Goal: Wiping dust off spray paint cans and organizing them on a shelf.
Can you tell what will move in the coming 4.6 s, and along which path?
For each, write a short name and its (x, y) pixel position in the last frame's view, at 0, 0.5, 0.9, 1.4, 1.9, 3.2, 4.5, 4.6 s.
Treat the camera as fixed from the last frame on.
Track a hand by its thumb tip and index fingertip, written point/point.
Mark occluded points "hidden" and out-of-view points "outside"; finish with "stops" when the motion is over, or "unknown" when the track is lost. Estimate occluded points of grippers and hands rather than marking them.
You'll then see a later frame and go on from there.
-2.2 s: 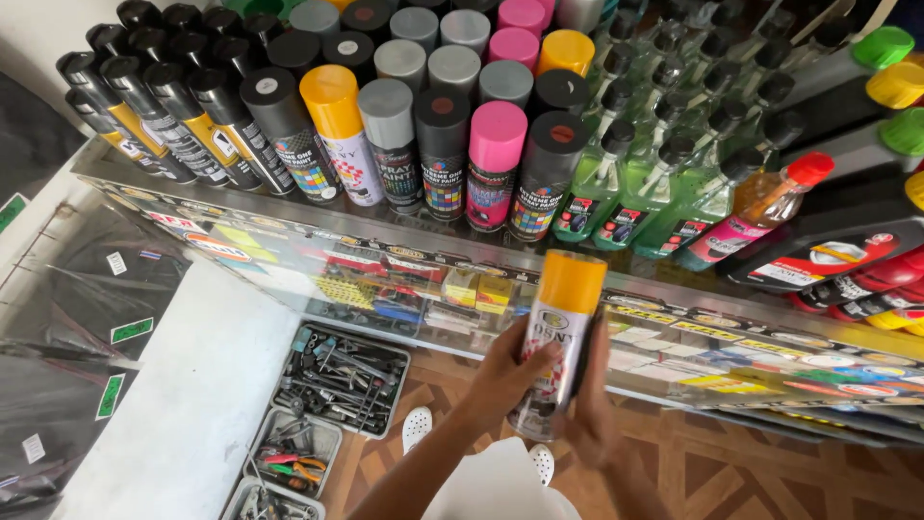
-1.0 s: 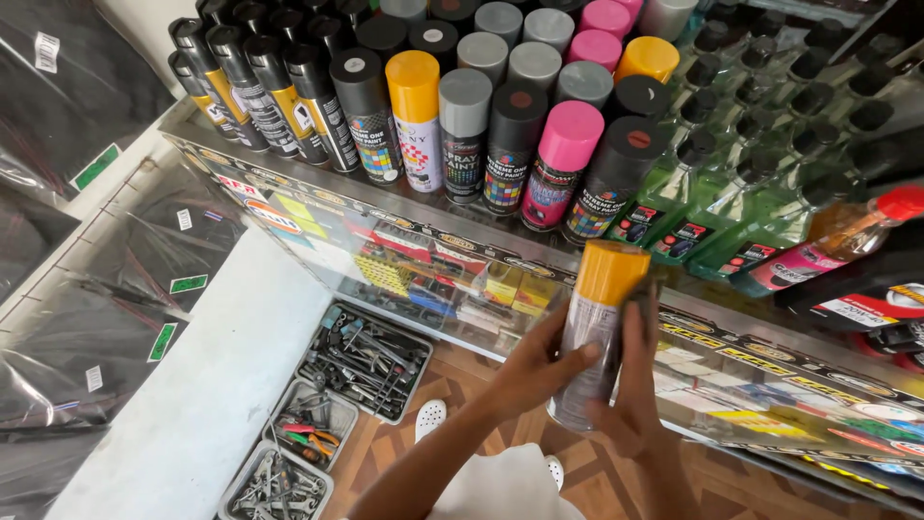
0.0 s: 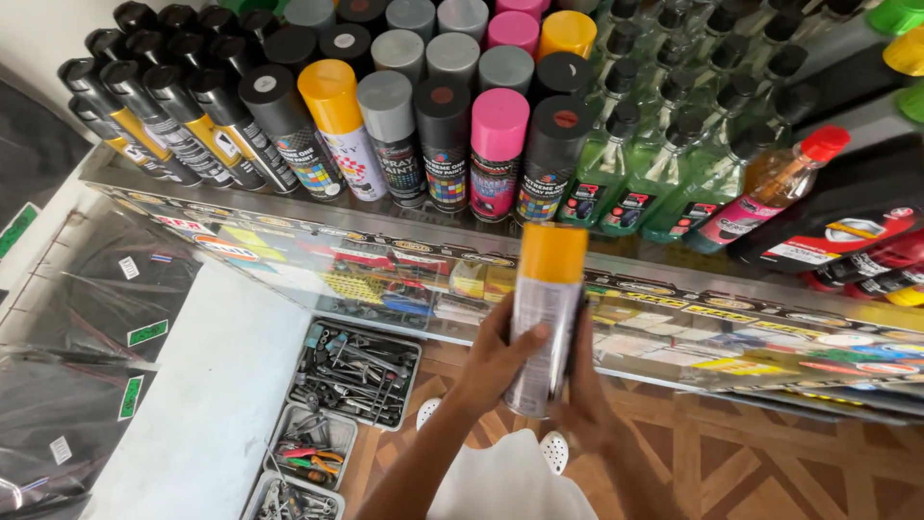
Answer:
white spray paint can with yellow cap: (543, 318) (533, 311) (535, 297) (552, 295) (543, 289) (537, 286) (565, 357) (559, 346)
dark wiping cloth: (576, 339) (560, 355) (562, 312) (572, 318) (563, 308) (574, 351) (540, 276) (615, 287)
left hand: (545, 334)/(540, 292) (540, 330)/(533, 291) (541, 315)/(528, 272) (553, 302)/(552, 268) (527, 283)/(545, 258) (552, 297)/(541, 260) (562, 384)/(556, 310) (571, 377)/(550, 302)
right hand: (551, 402)/(578, 306) (540, 438)/(564, 343) (526, 417)/(547, 322) (543, 415)/(556, 317) (529, 402)/(544, 318) (540, 433)/(574, 349) (585, 348)/(595, 287) (566, 351)/(616, 266)

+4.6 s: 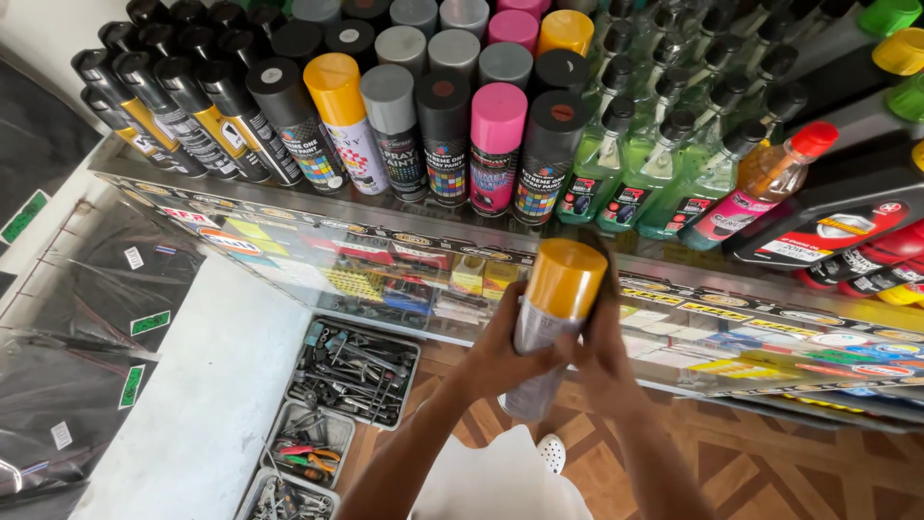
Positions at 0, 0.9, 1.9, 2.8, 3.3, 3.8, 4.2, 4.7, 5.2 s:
white spray paint can with yellow cap: (550, 326) (553, 294) (624, 260) (815, 72) outside outside outside outside outside
dark wiping cloth: (603, 267) (613, 266) (627, 371) (749, 287) hidden hidden hidden hidden hidden
left hand: (561, 355)/(542, 285) (564, 349)/(542, 279) (646, 291)/(611, 238) (762, 157)/outside unknown
right hand: (556, 329)/(604, 249) (566, 363)/(605, 245) (593, 382)/(614, 314) (717, 287)/(690, 267) unknown

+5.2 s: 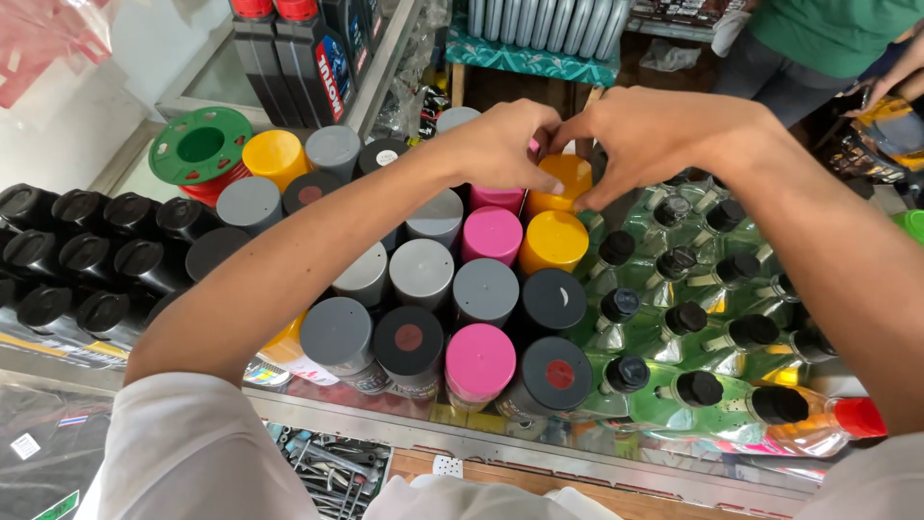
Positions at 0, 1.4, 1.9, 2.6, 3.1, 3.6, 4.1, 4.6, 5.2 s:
white spray paint can with yellow cap: (560, 183) (578, 179) stops
black spray paint can with silver cap: hidden (572, 143) (593, 53) hidden hidden outside outside outside outside
left hand: (550, 191)/(548, 157) (522, 153)/(536, 121) (577, 135)/(555, 38) (743, 165)/(731, 152) outside/(687, 470) outside outside outside outside
right hand: (594, 205)/(564, 156) (597, 173)/(570, 126) unknown

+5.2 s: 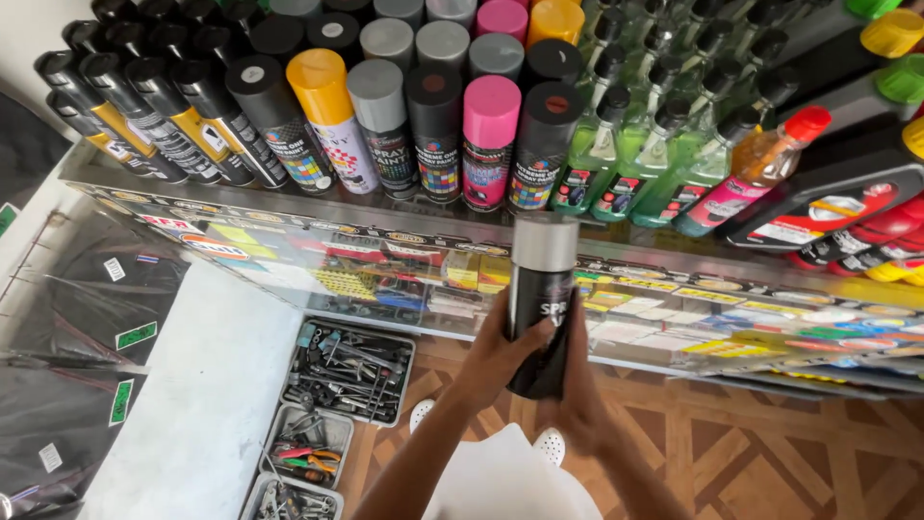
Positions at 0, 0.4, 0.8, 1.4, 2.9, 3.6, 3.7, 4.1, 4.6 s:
black spray paint can with silver cap: (541, 306) (546, 296) (562, 298) (565, 323) (579, 336) (553, 308) (542, 307) (575, 303) (568, 304)
dark wiping cloth: (569, 332) (558, 373) (574, 379) (582, 397) (619, 317) (575, 373) (568, 393) (590, 354) (588, 343)
left hand: (548, 332)/(539, 290) (559, 326)/(551, 280) (570, 326)/(566, 281) (582, 348)/(573, 304) (579, 347)/(575, 309) (561, 323)/(550, 287) (562, 329)/(545, 286) (587, 319)/(570, 273) (574, 317)/(565, 280)
right hand: (546, 397)/(571, 300) (549, 407)/(575, 315) (562, 411)/(597, 325) (570, 420)/(601, 334) (588, 388)/(615, 300) (566, 418)/(585, 325) (567, 427)/(581, 335) (577, 410)/(602, 312) (573, 391)/(591, 298)

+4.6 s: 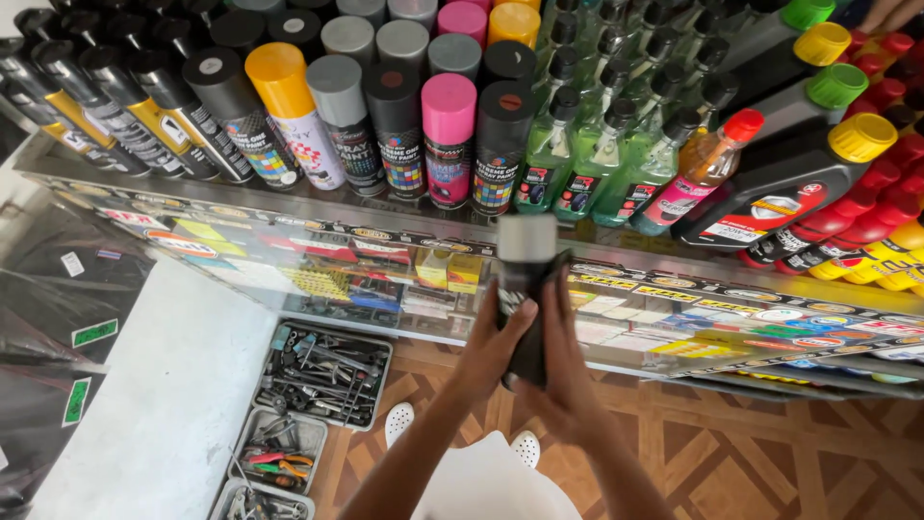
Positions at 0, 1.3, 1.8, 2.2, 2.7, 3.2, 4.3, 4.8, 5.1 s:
black spray paint can with silver cap: (524, 296) (487, 274) (487, 273) (496, 269) (521, 296) (533, 337) (495, 274) (489, 254) (493, 256)
dark wiping cloth: (537, 332) (537, 339) (525, 368) (581, 347) (545, 294) (516, 271) (527, 337) (516, 361) (523, 374)
left hand: (528, 308)/(523, 274) (513, 285)/(494, 268) (515, 283)/(487, 257) (522, 291)/(491, 241) (536, 296)/(530, 269) (561, 359)/(546, 325) (518, 301)/(495, 246) (518, 272)/(480, 230) (517, 271)/(498, 241)
right hand: (522, 378)/(541, 288) (570, 386)/(530, 307) (556, 396)/(528, 332) (601, 358)/(589, 324) (516, 356)/(560, 260) (578, 309)/(550, 251) (523, 352)/(526, 309) (522, 376)/(516, 352) (532, 381)/(521, 349)

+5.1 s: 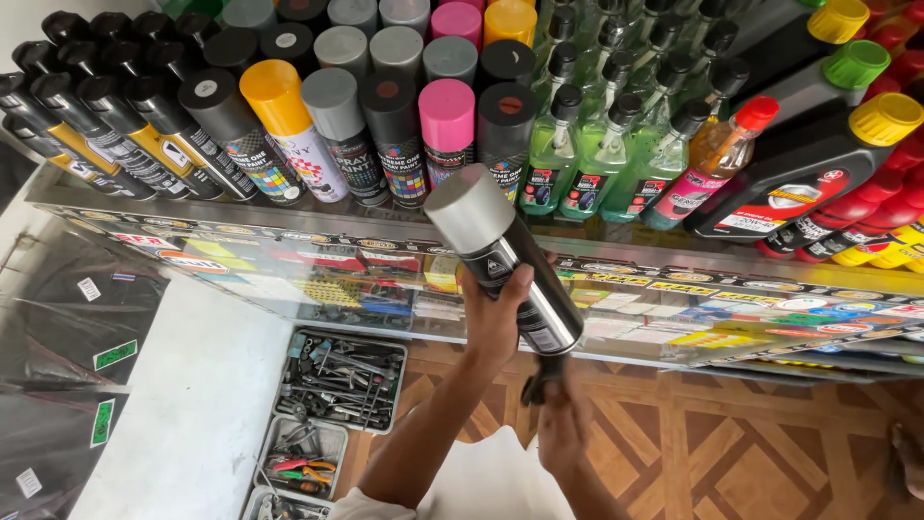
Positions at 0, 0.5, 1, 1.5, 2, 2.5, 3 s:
black spray paint can with silver cap: (507, 263) (554, 301) (535, 288) (547, 287) (586, 310) (608, 327) (654, 318)
dark wiping cloth: (543, 380) (589, 296) (581, 300) (604, 382) (659, 399) (686, 361) hidden
left hand: (532, 278)/(511, 248) (564, 317)/(556, 269) (551, 294)/(539, 270) (555, 292)/(533, 277) (549, 295)/(588, 278) (609, 326)/(613, 280) (647, 360)/(643, 247)
right hand: (552, 386)/(540, 355) (560, 383)/(587, 291) (553, 381)/(583, 302) (602, 421)/(590, 348) (685, 398)/(660, 371) (717, 337)/(688, 311) (704, 333)/(664, 209)

